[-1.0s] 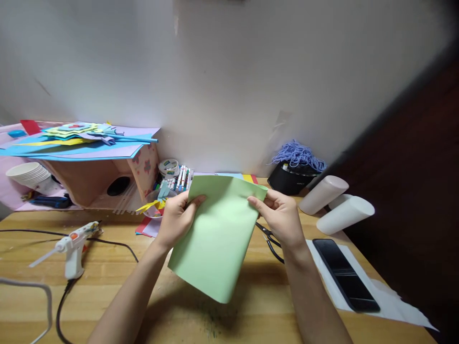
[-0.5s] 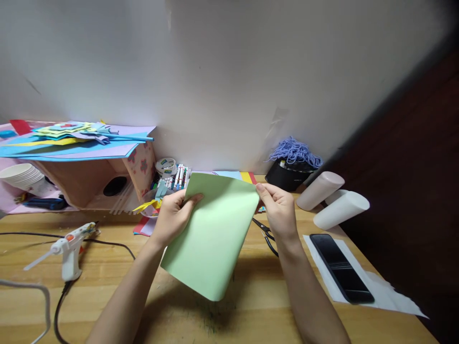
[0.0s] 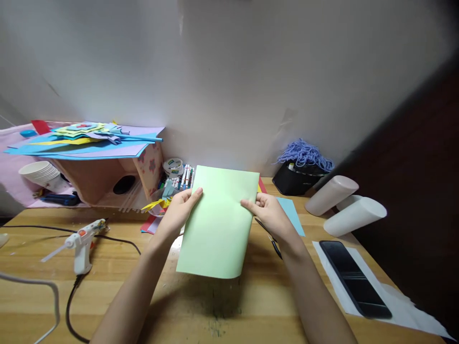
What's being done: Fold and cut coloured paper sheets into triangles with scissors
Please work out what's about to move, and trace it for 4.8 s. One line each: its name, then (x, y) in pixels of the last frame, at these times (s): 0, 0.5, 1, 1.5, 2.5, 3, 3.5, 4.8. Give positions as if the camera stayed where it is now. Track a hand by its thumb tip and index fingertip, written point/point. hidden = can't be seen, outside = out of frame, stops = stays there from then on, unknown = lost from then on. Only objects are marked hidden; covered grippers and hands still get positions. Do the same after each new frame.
light green paper sheet: (219, 222) (223, 208) (218, 201) (221, 193) (212, 185) (210, 182) (234, 166) (229, 172)
left hand: (205, 191)/(206, 202) (210, 199)/(212, 199) (201, 193)/(200, 198) (206, 197)/(207, 195) (199, 190)/(199, 189) (195, 189)/(196, 186) unknown
right hand: (241, 200)/(238, 200) (242, 200)/(240, 202) (238, 203)/(237, 214) (240, 201)/(238, 208) (230, 212)/(232, 219) (230, 221)/(229, 225) (234, 200)/(235, 207) (288, 177)/(277, 181)

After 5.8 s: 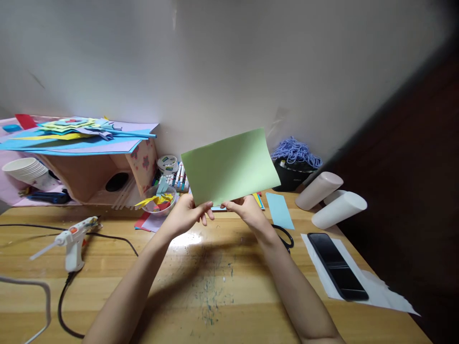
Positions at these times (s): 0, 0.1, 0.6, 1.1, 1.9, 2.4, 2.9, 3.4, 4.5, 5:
light green paper sheet: (229, 168) (230, 170) (213, 170) (232, 185) (244, 186) (239, 188) (230, 192) (223, 212) (215, 270) (214, 268)
left hand: (216, 203)/(213, 216) (212, 203)/(209, 216) (196, 201)/(191, 217) (205, 206)/(202, 209) (196, 201)/(196, 206) (191, 197)/(192, 206) (196, 198)/(193, 212) (201, 189)/(211, 206) (172, 255)/(174, 259) (200, 246)/(204, 236)
right hand: (223, 202)/(222, 205) (228, 200)/(228, 204) (259, 187)/(258, 191) (252, 188)/(250, 182) (264, 188)/(264, 182) (265, 188)/(261, 186) (260, 197)/(260, 197) (230, 217)/(244, 226) (275, 278)/(271, 282) (254, 242)/(254, 231)

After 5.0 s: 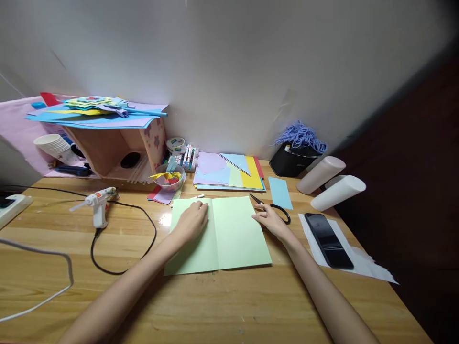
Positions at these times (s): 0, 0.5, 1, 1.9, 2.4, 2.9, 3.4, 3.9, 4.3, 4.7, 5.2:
light green paper sheet: (217, 234) (218, 237) (218, 237) (222, 226) (222, 223) (246, 229) (247, 233) (220, 229) (232, 235) (231, 214) (221, 213)
left hand: (205, 215)/(208, 208) (207, 210)/(213, 201) (206, 211)/(214, 201) (212, 220)/(216, 204) (213, 233)/(219, 213) (213, 233)/(219, 215) (198, 221)/(198, 208) (183, 212)/(180, 202) (210, 217)/(208, 213) (215, 214)/(216, 208) (215, 205)/(222, 204)
right hand: (253, 215)/(254, 207) (253, 217)/(254, 213) (255, 228)/(256, 222) (259, 216)/(263, 206) (258, 228)/(265, 210) (266, 246)/(271, 223) (264, 241)/(269, 218) (239, 235)/(232, 219) (253, 219)/(247, 211) (246, 226)/(243, 221) (243, 233)/(231, 210)

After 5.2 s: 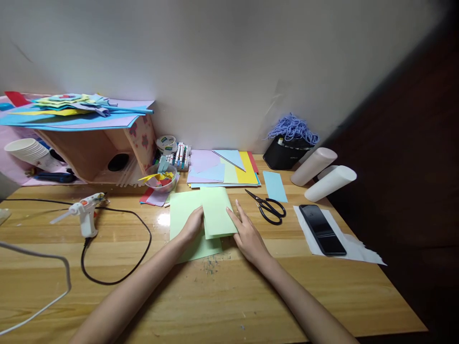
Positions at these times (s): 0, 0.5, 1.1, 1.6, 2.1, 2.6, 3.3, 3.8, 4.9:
light green paper sheet: (217, 212) (217, 207) (221, 193) (221, 192) (222, 194) (221, 196) (220, 197) (220, 200) (219, 190)
left hand: (210, 205)/(218, 203) (216, 202)/(216, 199) (217, 185)/(211, 177) (216, 185)/(212, 181) (218, 186)/(215, 183) (214, 181)/(203, 193) (211, 181)/(205, 193) (213, 182)/(205, 193) (218, 187)/(216, 190)
right hand: (240, 231)/(227, 209) (230, 219)/(236, 197) (231, 188)/(228, 184) (233, 186)/(230, 183) (237, 182)/(234, 183) (236, 184)/(235, 183) (233, 186)/(235, 187) (241, 179)/(239, 188) (232, 186)/(232, 194)

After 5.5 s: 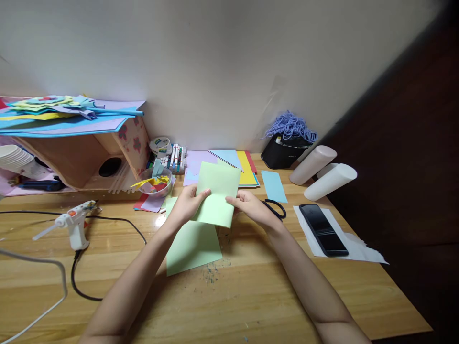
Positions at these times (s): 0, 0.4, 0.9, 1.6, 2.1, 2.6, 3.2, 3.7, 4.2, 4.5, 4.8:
light green paper sheet: (217, 194) (215, 191) (219, 182) (218, 179) (225, 174) (220, 175) (222, 176) (216, 177) (226, 180) (234, 175) (226, 182)
left hand: (214, 191)/(214, 192) (211, 187)/(211, 188) (217, 194)/(215, 189) (213, 190)/(210, 190) (214, 187)/(211, 189) (224, 199)/(219, 201) (224, 202)/(219, 205) (213, 202)/(207, 208) (213, 198)/(210, 202) (204, 192)/(201, 196) (197, 191)/(195, 193)
right hand: (227, 197)/(224, 205) (226, 198)/(225, 209) (228, 194)/(231, 203) (225, 211)/(221, 206) (226, 193)/(227, 202) (239, 183)/(239, 192) (233, 196)/(232, 198) (253, 178)/(245, 184) (235, 193)/(235, 195) (239, 191)/(238, 193) (248, 186)/(244, 187)

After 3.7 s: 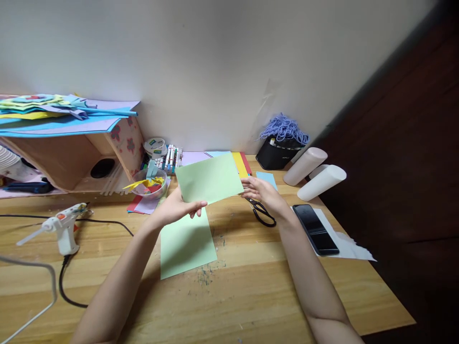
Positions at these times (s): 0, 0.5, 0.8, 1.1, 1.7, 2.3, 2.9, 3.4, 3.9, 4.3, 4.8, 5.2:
light green paper sheet: (210, 179) (220, 181) (228, 177) (220, 183) (216, 196) (215, 205) (208, 229) (212, 228) (211, 229) (212, 228) (212, 230) (213, 226)
left hand: (207, 204)/(201, 210) (207, 200)/(204, 204) (198, 194)/(196, 197) (191, 193)/(190, 195) (199, 180)/(212, 193) (200, 199)/(206, 205) (182, 222)/(180, 217) (208, 218)/(208, 208) stops
right hand: (247, 179)/(239, 185) (228, 194)/(229, 196) (233, 192)/(232, 194) (242, 187)/(238, 188) (230, 201)/(226, 200) (227, 217)/(236, 221) (236, 219)/(238, 213) (234, 202)/(234, 199) unknown

